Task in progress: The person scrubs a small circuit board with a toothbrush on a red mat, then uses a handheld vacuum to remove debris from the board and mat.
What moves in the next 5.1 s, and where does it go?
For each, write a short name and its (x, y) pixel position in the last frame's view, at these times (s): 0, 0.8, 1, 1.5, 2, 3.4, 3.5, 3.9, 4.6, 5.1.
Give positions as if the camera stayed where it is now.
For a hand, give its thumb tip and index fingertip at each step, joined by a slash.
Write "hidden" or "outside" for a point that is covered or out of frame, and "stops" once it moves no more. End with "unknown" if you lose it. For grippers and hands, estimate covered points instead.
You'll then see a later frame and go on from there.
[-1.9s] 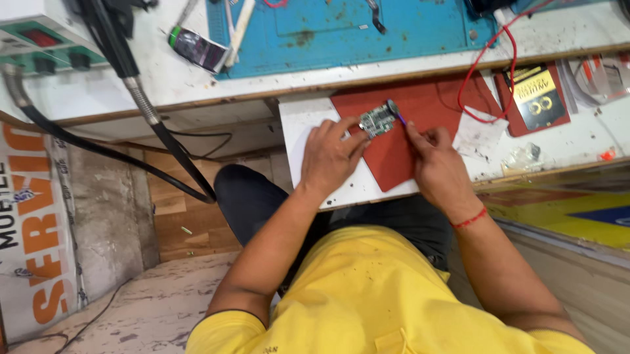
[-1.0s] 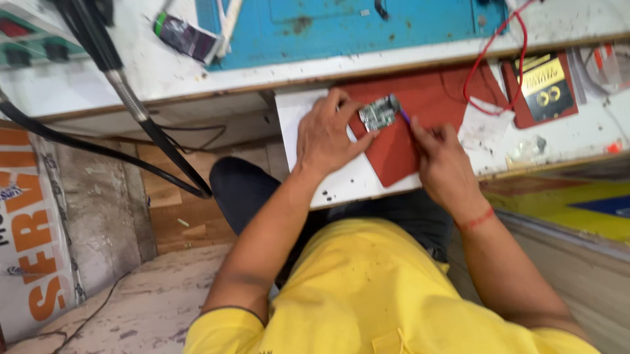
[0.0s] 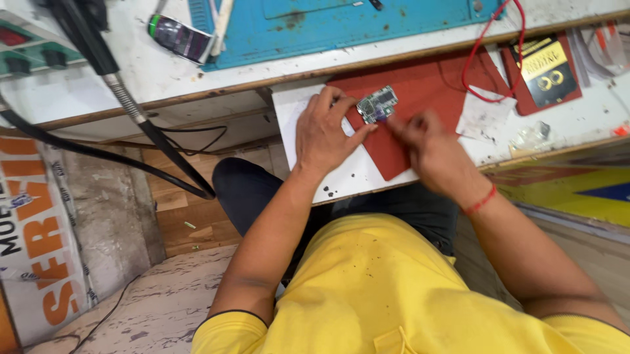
purple toothbrush: (383, 115) (392, 104) (391, 109) (399, 94) (386, 114) (396, 105) (377, 121) (391, 100) (392, 95) (377, 111)
right hand: (415, 148)/(389, 120) (425, 134)/(403, 107) (423, 143)/(399, 115) (423, 125)/(406, 96) (412, 145)/(392, 116) (419, 141)/(399, 111) (408, 152)/(386, 125) (417, 137)/(394, 104) (418, 135)/(398, 102) (412, 142)/(382, 112)

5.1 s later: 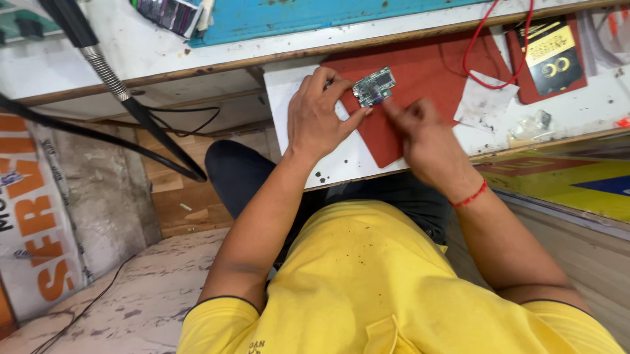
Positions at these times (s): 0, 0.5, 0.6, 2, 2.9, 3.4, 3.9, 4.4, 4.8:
purple toothbrush: (379, 100) (371, 101) (391, 82) (389, 73) (378, 100) (389, 99) (394, 82) (398, 80) (386, 90)
right hand: (414, 135)/(384, 102) (399, 135)/(378, 106) (419, 120)/(400, 87) (405, 108)/(397, 79) (409, 132)/(388, 103) (417, 135)/(396, 100) (420, 112)/(403, 82) (424, 112)/(407, 82) (417, 125)/(393, 93)

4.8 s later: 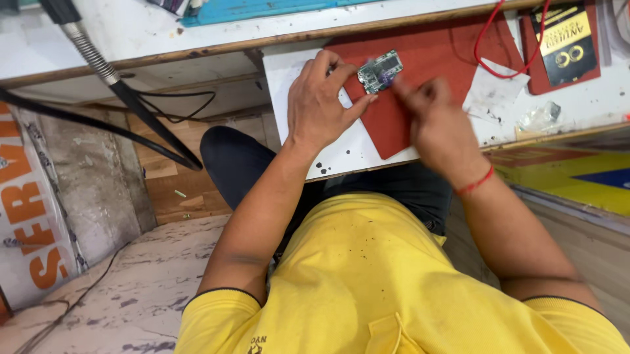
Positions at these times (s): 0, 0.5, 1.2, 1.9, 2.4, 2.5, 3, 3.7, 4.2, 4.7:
purple toothbrush: (390, 78) (395, 81) (375, 92) (391, 84) (403, 65) (393, 73) (383, 84) (375, 88) (399, 101) (384, 90)
left hand: (371, 100)/(354, 73) (372, 102)/(356, 72) (368, 102)/(353, 72) (376, 103)/(360, 77) (377, 104)/(360, 77) (377, 101)/(360, 74) (376, 100)/(361, 73) (374, 99)/(358, 71) (375, 101)/(358, 71) (361, 82)/(353, 58)
right hand: (421, 116)/(397, 81) (424, 118)/(401, 86) (407, 132)/(384, 99) (418, 125)/(398, 90) (429, 100)/(413, 68) (423, 112)/(402, 77) (415, 121)/(391, 87) (407, 126)/(386, 94) (421, 135)/(405, 103) (411, 123)/(393, 94)

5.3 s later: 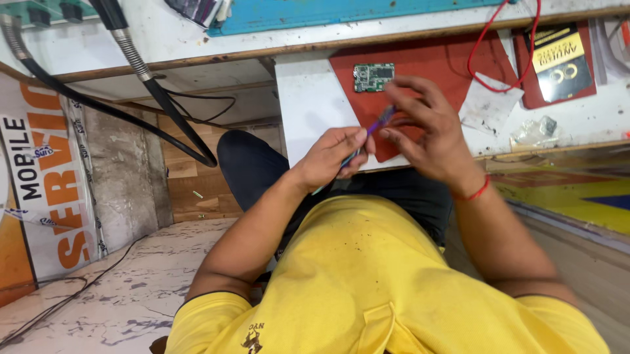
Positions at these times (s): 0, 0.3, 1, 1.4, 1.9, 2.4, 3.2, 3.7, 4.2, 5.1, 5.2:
purple toothbrush: (368, 134) (378, 135) (352, 103) (361, 95) (362, 113) (339, 92) (340, 89) (338, 114) (342, 95) (399, 77) (386, 75)
small green circuit board: (373, 77) (373, 77) (365, 81) (369, 81) (362, 78) (357, 79) (357, 83) (359, 82) (362, 81) (363, 83) (368, 83)
left hand: (359, 133)/(368, 153) (351, 152)/(365, 146) (335, 138)/(340, 117) (342, 130)/(350, 106) (333, 151)/(345, 127) (320, 131)/(324, 110) (319, 123)/(327, 102) (313, 151)/(322, 129) (319, 131)/(326, 111) (358, 103)/(353, 61) (361, 101)/(359, 52)
right hand: (391, 132)/(390, 92) (401, 132)/(393, 115) (392, 91)/(392, 71) (394, 91)/(393, 74) (385, 86)/(384, 66) (365, 97)/(365, 69) (369, 99)/(366, 69) (370, 99)/(369, 69) (372, 97)/(372, 69) (409, 102)/(404, 71) (403, 116)/(389, 80)

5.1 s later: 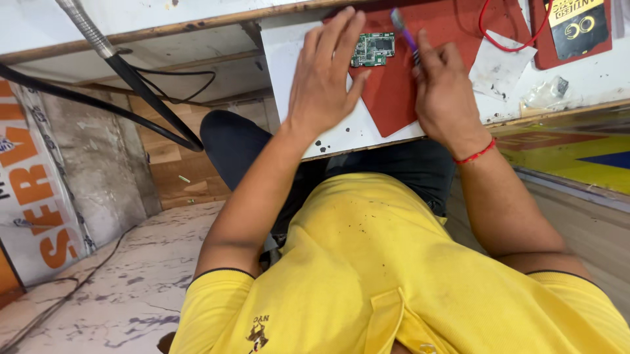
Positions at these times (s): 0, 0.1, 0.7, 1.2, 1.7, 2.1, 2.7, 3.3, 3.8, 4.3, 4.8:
purple toothbrush: (409, 40) (395, 38) (388, 52) (397, 48) (395, 34) (403, 46) (366, 69) (388, 42) (381, 43) (387, 52) (373, 52)
small green circuit board: (373, 49) (378, 48) (381, 45) (379, 51) (376, 51) (380, 49) (374, 49) (370, 59) (365, 60) (368, 58) (366, 53)
left hand: (366, 73)/(362, 23) (369, 70)/(368, 12) (373, 71)/(352, 46) (373, 76)/(355, 47) (376, 78)/(353, 50) (375, 80)/(353, 54) (366, 81)/(348, 57) (363, 90)/(342, 62) (360, 89)/(339, 64) (362, 88)/(342, 63) (358, 83)/(339, 58)
right hand: (420, 67)/(415, 33) (414, 83)/(399, 44) (420, 77)/(396, 43) (419, 84)/(398, 46) (419, 83)/(395, 52) (421, 86)/(403, 51) (402, 102)/(379, 65) (410, 90)/(389, 50) (405, 94)/(382, 59) (408, 99)/(385, 70) (406, 96)/(377, 62)

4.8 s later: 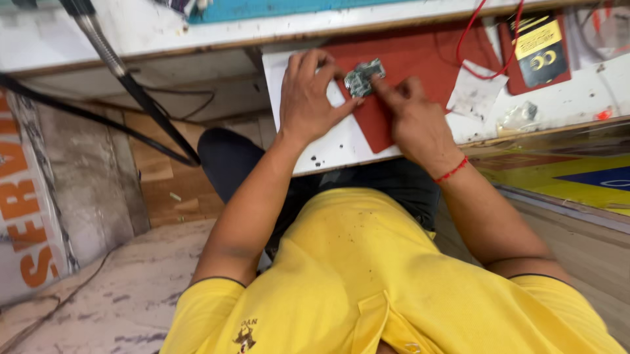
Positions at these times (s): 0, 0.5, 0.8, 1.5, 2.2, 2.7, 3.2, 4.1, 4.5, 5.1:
purple toothbrush: (370, 78) (375, 81) (361, 86) (362, 89) (380, 76) (370, 87) (368, 95) (360, 88) (372, 72) (384, 72)
left hand: (356, 104)/(339, 81) (360, 101)/(343, 77) (355, 101)/(335, 75) (358, 99)/(339, 75) (358, 102)/(340, 79) (358, 100)/(343, 77) (359, 102)/(344, 77) (358, 99)/(339, 66) (359, 97)/(340, 64) (359, 99)/(342, 75)
right hand: (400, 117)/(373, 86) (404, 114)/(383, 84) (390, 110)/(367, 82) (397, 114)/(371, 85) (406, 107)/(385, 76) (404, 107)/(381, 82) (401, 113)/(377, 88) (392, 106)/(369, 81) (401, 99)/(378, 76) (405, 107)/(383, 80)

